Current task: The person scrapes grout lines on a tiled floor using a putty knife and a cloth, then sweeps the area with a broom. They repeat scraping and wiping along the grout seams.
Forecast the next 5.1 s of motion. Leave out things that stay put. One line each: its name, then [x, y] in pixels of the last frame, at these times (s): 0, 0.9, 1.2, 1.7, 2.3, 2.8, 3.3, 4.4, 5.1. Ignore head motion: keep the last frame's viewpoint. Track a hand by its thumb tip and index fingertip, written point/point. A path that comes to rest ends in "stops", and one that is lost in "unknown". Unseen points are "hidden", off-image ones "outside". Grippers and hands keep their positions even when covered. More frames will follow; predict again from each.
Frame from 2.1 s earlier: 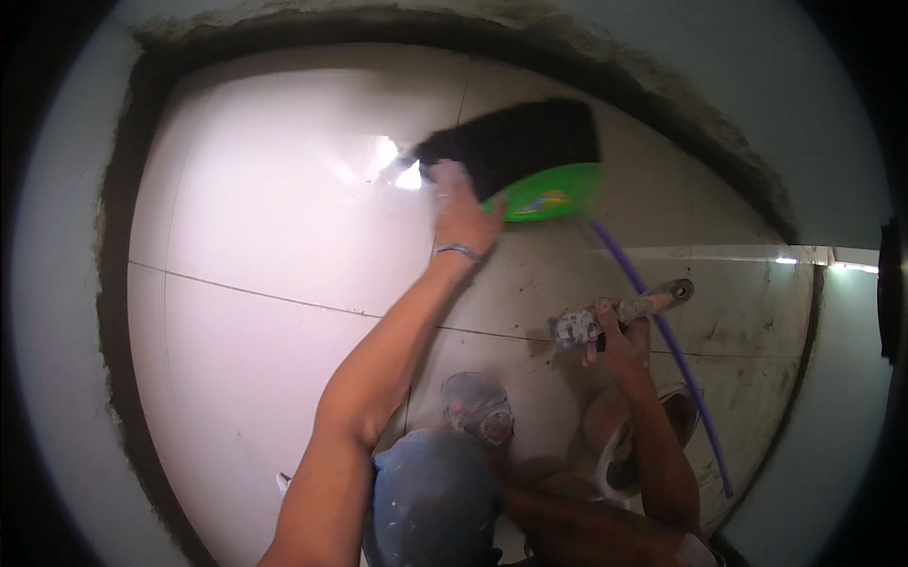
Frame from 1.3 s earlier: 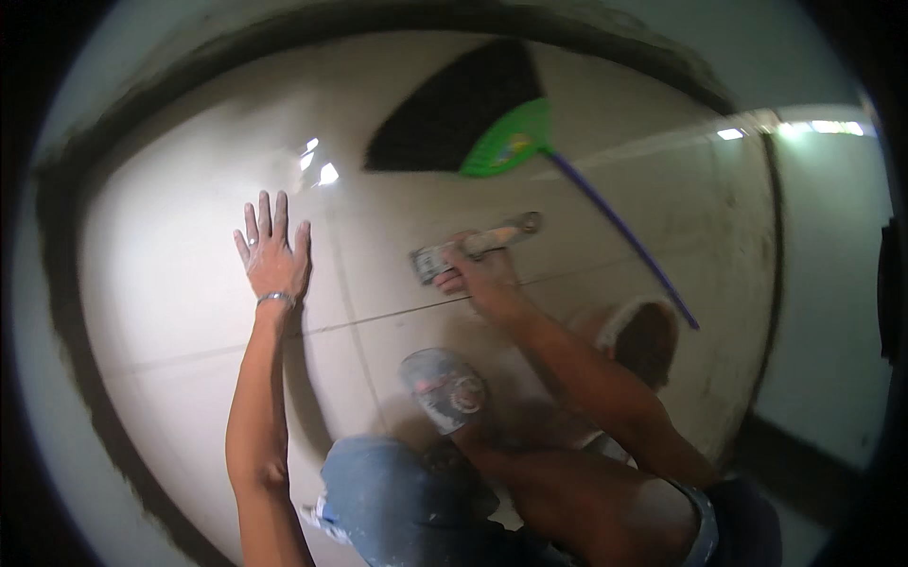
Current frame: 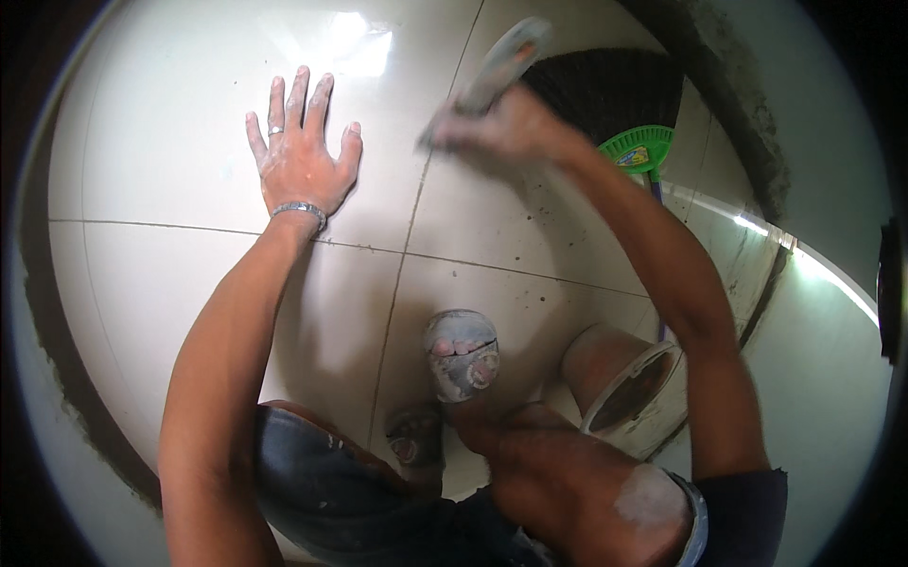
putty knife with gray and orange handle: [481, 88] [473, 152] [443, 218] [521, 60] [452, 177] [478, 63] [457, 146] [534, 12] [576, 8]
right hand: [445, 129]/[447, 117] [423, 196]/[429, 193] [420, 235]/[423, 215] [492, 64]/[492, 34] [458, 158]/[448, 109] [476, 66]/[479, 18] [465, 124]/[461, 75] [526, 5]/outside [562, 4]/outside

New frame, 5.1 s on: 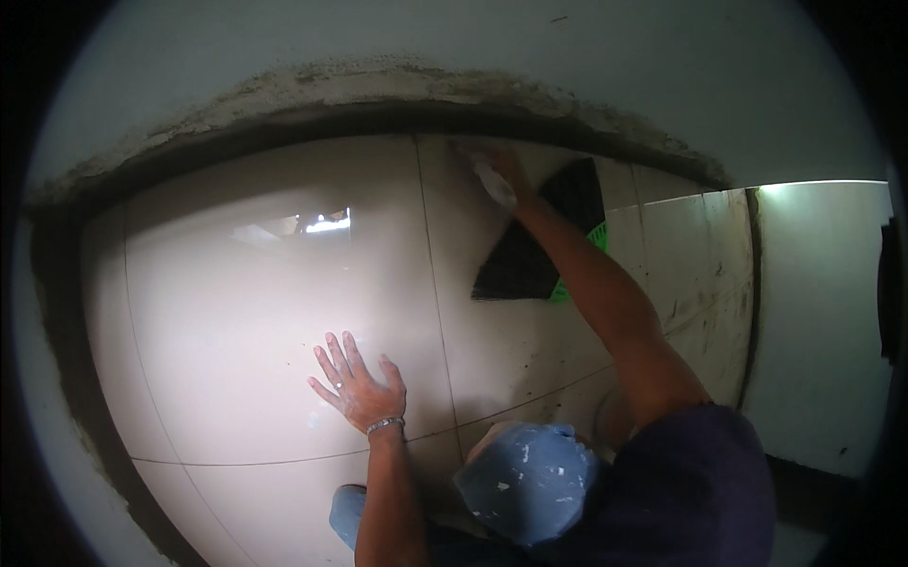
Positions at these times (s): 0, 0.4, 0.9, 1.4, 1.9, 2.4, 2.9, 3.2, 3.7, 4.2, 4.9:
putty knife with gray and orange handle: [485, 172] [525, 182] [504, 212] [428, 192] [418, 158] [440, 152] [427, 145] [426, 134] [438, 171] [457, 155] [502, 378]
right hand: [474, 174]/[462, 149] [512, 181]/[506, 156] [504, 213]/[511, 196] [417, 227]/[418, 211] [429, 183]/[433, 185] [447, 162]/[454, 159] [452, 166]/[455, 159] [445, 157]/[444, 152] [439, 174]/[448, 177] [471, 171]/[472, 164] [507, 396]/[496, 368]

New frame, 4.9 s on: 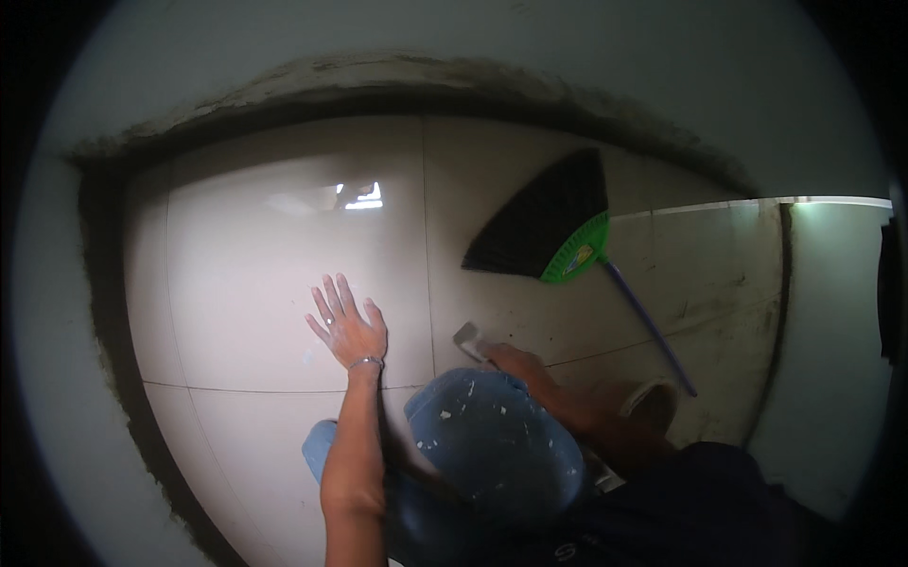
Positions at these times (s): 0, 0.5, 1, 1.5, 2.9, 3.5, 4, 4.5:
putty knife with gray and orange handle: [482, 349] [551, 299] [540, 292] [510, 347] [473, 278] [471, 283] [472, 292] [468, 292]
left hand: [366, 304]/[337, 276] [451, 331]/[438, 296] [387, 268]/[372, 237] [370, 322]/[345, 292] stops
right hand: [485, 367]/[479, 338] [550, 311]/[558, 289] [538, 306]/[547, 285] [499, 326]/[488, 315] [434, 309]/[444, 300] [430, 319]/[441, 310] [431, 324]/[439, 313] [430, 328]/[435, 318]

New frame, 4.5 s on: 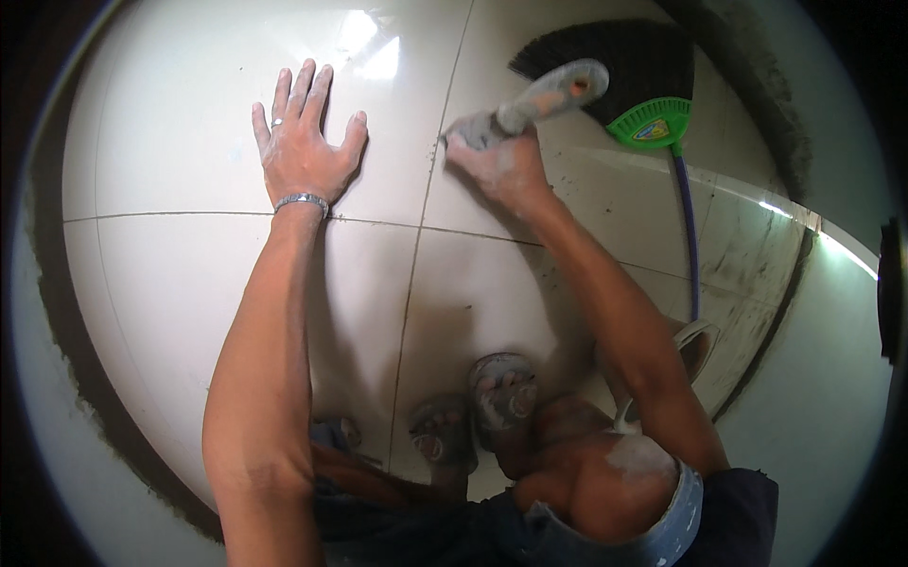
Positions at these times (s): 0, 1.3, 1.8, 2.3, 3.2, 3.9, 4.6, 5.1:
putty knife with gray and orange handle: [519, 113] outside [531, 23] [541, 48] [454, 205] [459, 299] [434, 351] [481, 261]
left hand: [355, 117]/[329, 68] [354, 128]/[327, 72] [352, 131]/[326, 74] [348, 129]/[322, 75] [350, 118]/[327, 68] [191, 199]/[177, 166] [179, 211]/[152, 193] [265, 209]/[217, 192]
right hand: [449, 147]/[457, 140] [488, 5]/[504, 5] [473, 56]/[483, 53] [464, 69]/[473, 62] [429, 222]/[439, 215] [447, 274]/[415, 265] [465, 358]/[440, 323] [525, 291]/[486, 263]

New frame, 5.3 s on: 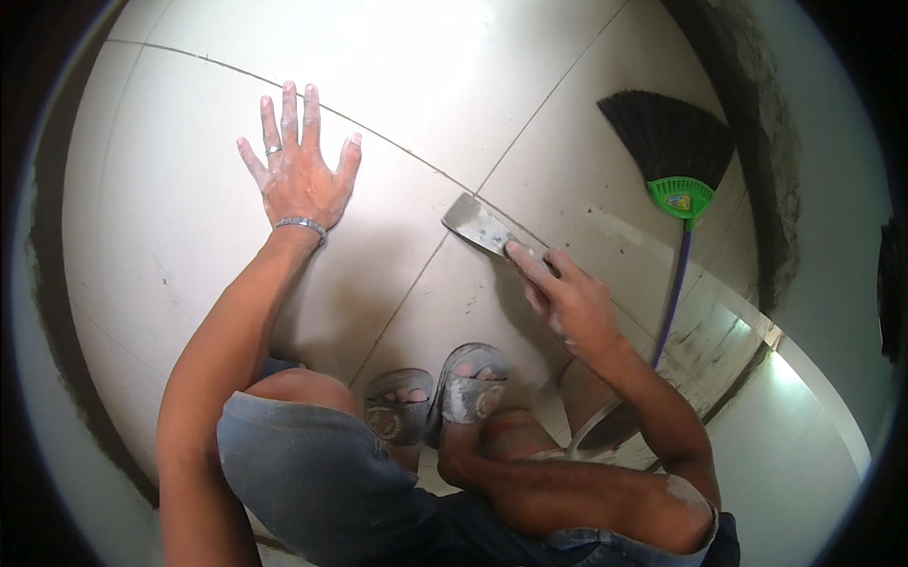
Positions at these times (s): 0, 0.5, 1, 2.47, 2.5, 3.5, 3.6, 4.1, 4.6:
putty knife with gray and orange handle: [509, 247] [520, 250] [506, 230] [488, 236] [499, 243] [453, 201] [429, 184] [444, 191] [346, 134]
right hand: [537, 290]/[514, 248] [550, 290]/[527, 249] [533, 266]/[509, 226] [514, 277]/[495, 242] [520, 282]/[502, 248] [478, 237]/[460, 201] [453, 220]/[435, 185] [473, 229]/[446, 195] [375, 166]/[355, 132]

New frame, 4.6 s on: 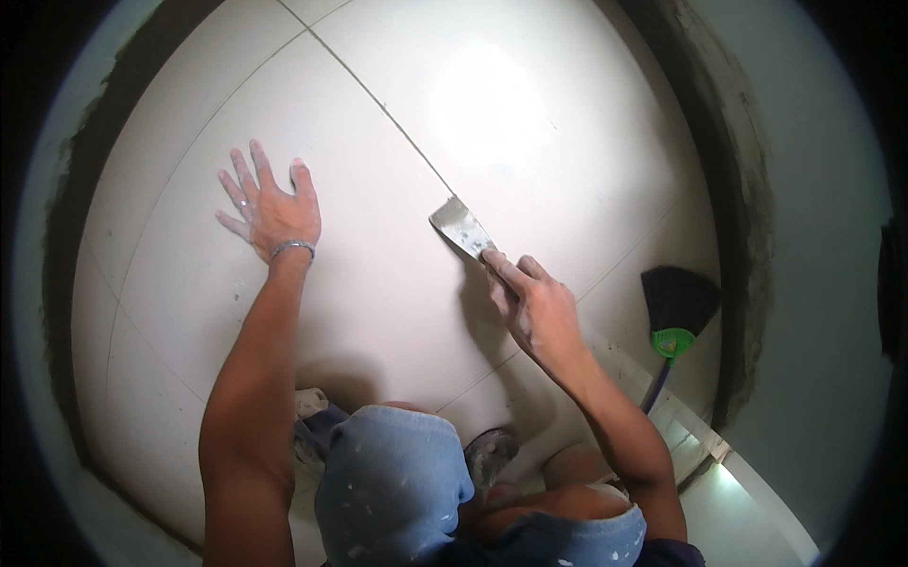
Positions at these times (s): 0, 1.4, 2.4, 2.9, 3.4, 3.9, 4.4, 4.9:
putty knife with gray and orange handle: [485, 252] [410, 155] [358, 95] [332, 66] [343, 51] [603, 205] [601, 149] [528, 82]
left hand: [293, 164]/[252, 142] [307, 182]/[258, 151] unknown
right hand: [501, 289]/[493, 254] [424, 188]/[419, 160] [372, 123]/[368, 99] [340, 90]/[339, 70] [356, 70]/[365, 41] [628, 228]/[619, 220] [626, 152]/[626, 155] [512, 75]/[533, 74]

